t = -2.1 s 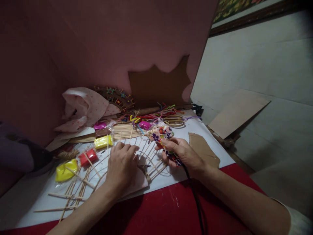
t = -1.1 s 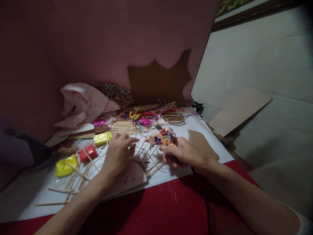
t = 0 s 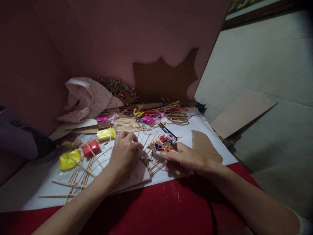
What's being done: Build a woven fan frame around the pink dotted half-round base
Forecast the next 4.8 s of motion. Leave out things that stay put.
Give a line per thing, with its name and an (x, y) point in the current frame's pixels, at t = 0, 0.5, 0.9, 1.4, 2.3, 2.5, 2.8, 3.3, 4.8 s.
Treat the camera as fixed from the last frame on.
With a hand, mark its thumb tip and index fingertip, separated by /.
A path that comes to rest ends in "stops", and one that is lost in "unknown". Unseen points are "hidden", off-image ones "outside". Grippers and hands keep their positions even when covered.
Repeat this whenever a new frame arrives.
left hand: (138, 145)/(144, 150) (138, 145)/(144, 150) (138, 145)/(145, 150) (138, 145)/(145, 150) (137, 145)/(144, 150) (137, 145)/(145, 150) (138, 145)/(145, 150) (137, 146)/(145, 150) (131, 143)/(143, 143)

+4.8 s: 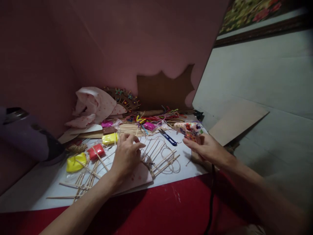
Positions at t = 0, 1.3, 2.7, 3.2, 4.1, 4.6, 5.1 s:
floral-patterned hot glue gun: hidden (163, 149) (163, 148) (163, 148) (164, 147) (188, 132) (196, 147)
pink dotted half-round fan base with stick spokes: (139, 176) (143, 176) (142, 176) (143, 176) (143, 176) (140, 176) (124, 182)
left hand: (135, 147)/(146, 147) (136, 155)/(143, 154) (137, 155)/(143, 154) (137, 155)/(144, 154) (137, 155)/(144, 154) (133, 153)/(140, 148) (119, 163)/(125, 159)

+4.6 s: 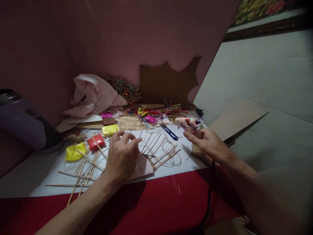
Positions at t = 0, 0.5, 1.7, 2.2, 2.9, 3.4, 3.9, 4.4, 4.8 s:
floral-patterned hot glue gun: (191, 126) (199, 143) (202, 145) stops
pink dotted half-round fan base with stick spokes: (141, 167) (126, 172) (116, 182) stops
thin jute twine: (170, 157) (170, 157) hidden (169, 160) (162, 161) (160, 156) stops
left hand: (135, 144)/(142, 140) (122, 153)/(127, 150) (123, 182)/(122, 159) (123, 189)/(119, 162) (123, 185)/(121, 163) (123, 186)/(119, 163) (120, 186)/(117, 164) (120, 187)/(116, 164) (118, 185)/(118, 165)
right hand: (185, 133)/(188, 138) (196, 144)/(201, 138) (154, 202)/(141, 171) (175, 171)/(172, 170) (163, 167)/(166, 165) (166, 158)/(163, 161) stops

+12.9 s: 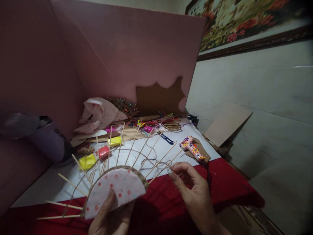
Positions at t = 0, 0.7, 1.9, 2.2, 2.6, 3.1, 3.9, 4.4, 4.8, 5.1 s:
pink dotted half-round fan base with stick spokes: (114, 189) (112, 189) (112, 191) (109, 191) (101, 187) (102, 188) (104, 191) (108, 192) (106, 191) (105, 190)
thin jute twine: (168, 167) (169, 171) (158, 164) (166, 172) (164, 179) (179, 168) (182, 157) (179, 141) (166, 159) (167, 172)
left hand: (114, 190)/(110, 174) (113, 194)/(104, 174) (111, 195)/(105, 175) (107, 196)/(101, 174) (102, 193)/(97, 172) (101, 196)/(96, 174) (103, 196)/(99, 175) (107, 195)/(104, 176) unknown
right hand: (171, 172)/(174, 172) (174, 171)/(174, 176) (165, 166)/(165, 171) (178, 168)/(179, 173) (180, 172)/(166, 175) (184, 165)/(186, 172) (186, 152)/(189, 158) (183, 133)/(185, 139) (165, 155)/(169, 159) (170, 177)/(172, 181)

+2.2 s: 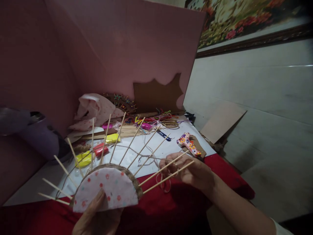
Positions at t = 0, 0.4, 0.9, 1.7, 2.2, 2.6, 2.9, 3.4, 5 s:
pink dotted half-round fan base with stick spokes: (106, 187) (98, 184) (98, 185) (100, 187) (105, 189) (103, 187) (102, 186) (103, 183) (135, 172)
thin jute twine: (163, 167) (161, 174) (176, 163) (179, 152) (176, 138) (163, 155) (164, 168) (170, 172) hidden
left hand: (104, 192)/(97, 171) (99, 190)/(93, 169) (97, 192)/(92, 171) (99, 192)/(95, 172) (104, 191)/(100, 173) unknown
right hand: (175, 163)/(176, 168) (176, 167)/(163, 171) (181, 160)/(182, 167) (183, 148)/(186, 154) (180, 129)/(182, 135) (162, 152)/(166, 155) (167, 172)/(169, 176) (173, 174)/(173, 178) (157, 166)/(155, 162)

